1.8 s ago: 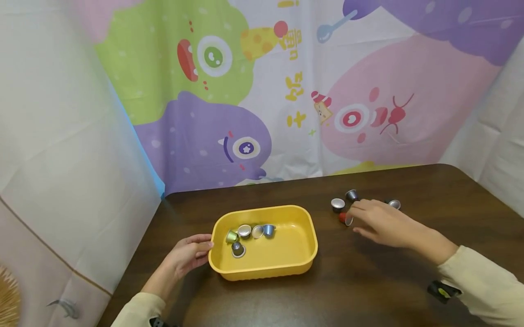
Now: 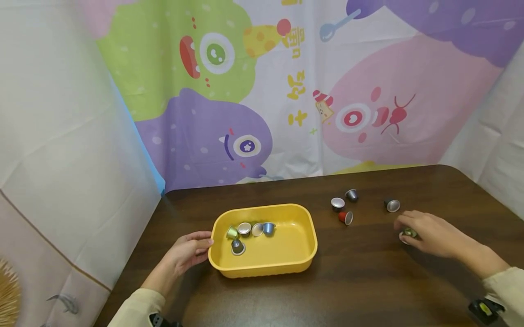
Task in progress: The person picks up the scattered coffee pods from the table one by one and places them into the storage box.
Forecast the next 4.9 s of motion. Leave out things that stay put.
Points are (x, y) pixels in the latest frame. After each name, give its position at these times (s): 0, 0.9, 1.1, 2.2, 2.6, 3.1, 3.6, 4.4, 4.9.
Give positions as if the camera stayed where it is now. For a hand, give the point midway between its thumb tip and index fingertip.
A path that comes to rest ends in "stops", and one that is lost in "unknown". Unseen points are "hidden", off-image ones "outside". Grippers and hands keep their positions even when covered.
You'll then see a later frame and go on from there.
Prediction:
olive green coffee pod: (407, 235) (409, 236) (409, 236) (403, 235) (391, 232) (375, 227) (363, 226) (343, 219) (324, 216)
right hand: (388, 231) (394, 235) (395, 235) (387, 234) (377, 230) (363, 227) (351, 225) (334, 219) (318, 216)

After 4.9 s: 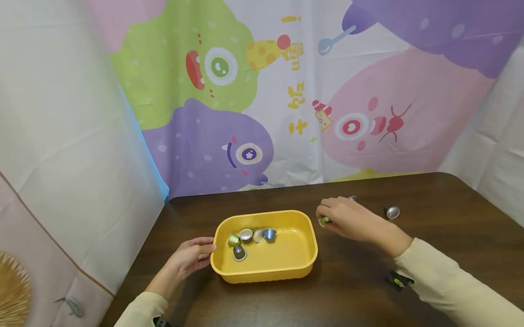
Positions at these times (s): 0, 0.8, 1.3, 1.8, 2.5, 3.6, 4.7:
olive green coffee pod: (324, 221) (297, 228) (289, 231) hidden hidden (284, 235) (284, 235)
right hand: (318, 221) (290, 226) (283, 228) (281, 226) (274, 227) (276, 228) (290, 220)

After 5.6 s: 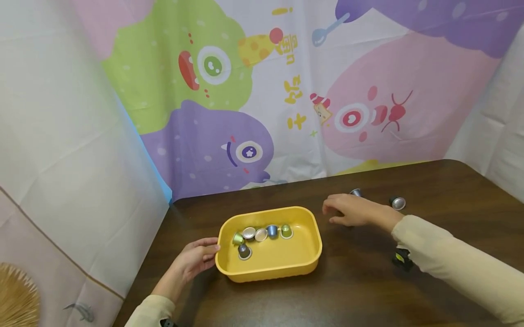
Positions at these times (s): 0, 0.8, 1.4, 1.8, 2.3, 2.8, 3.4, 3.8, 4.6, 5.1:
red coffee pod: hidden (353, 217) (360, 220) (358, 218) (344, 219) (334, 219) (330, 220) (326, 219) (306, 213) (287, 211)
right hand: (323, 216) (344, 218) (349, 221) (346, 220) (333, 221) (325, 220) (320, 222) (317, 221) (297, 214) (282, 213)

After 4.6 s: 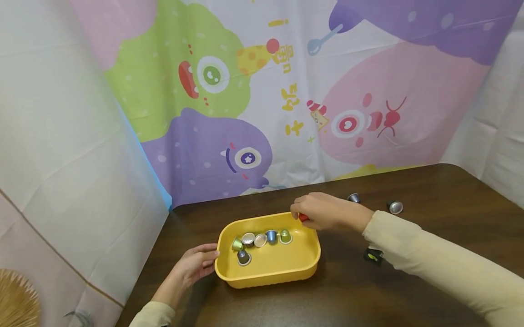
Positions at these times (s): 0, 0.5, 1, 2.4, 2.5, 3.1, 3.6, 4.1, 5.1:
red coffee pod: (304, 217) (285, 215) (269, 222) (244, 251) (242, 250) (242, 252) hidden hidden (249, 252)
right hand: (295, 219) (280, 217) (265, 223) (249, 247) (247, 247) (246, 248) (243, 248) (243, 248) (266, 233)

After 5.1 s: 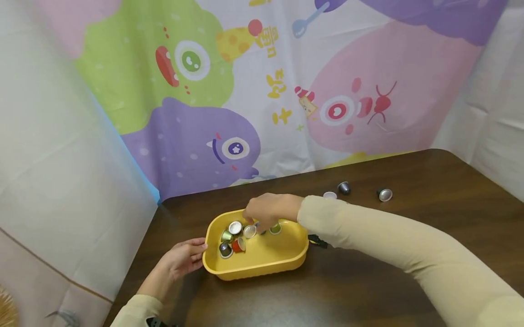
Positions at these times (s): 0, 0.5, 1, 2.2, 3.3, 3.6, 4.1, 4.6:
dark coffee pod with silver lid: (330, 196) hidden hidden (327, 198) (319, 207) (315, 207) (317, 209) (318, 212)
right hand: (254, 226) (274, 208) (290, 201) (317, 197) (311, 206) (308, 205) (309, 208) (311, 211)

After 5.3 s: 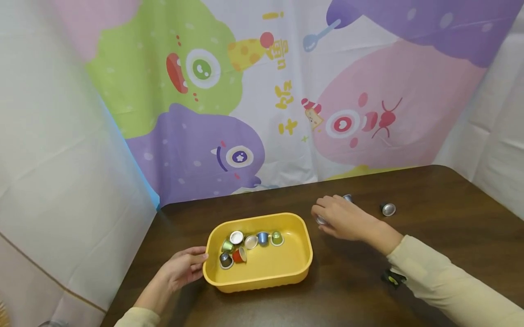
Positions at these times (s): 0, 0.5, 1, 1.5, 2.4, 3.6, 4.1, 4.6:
dark coffee pod with silver lid: (321, 221) (314, 225) (303, 227) (290, 234) (265, 239) hidden hidden hidden
right hand: (313, 220) (305, 223) (295, 226) (285, 234) (265, 240) (246, 249) stops

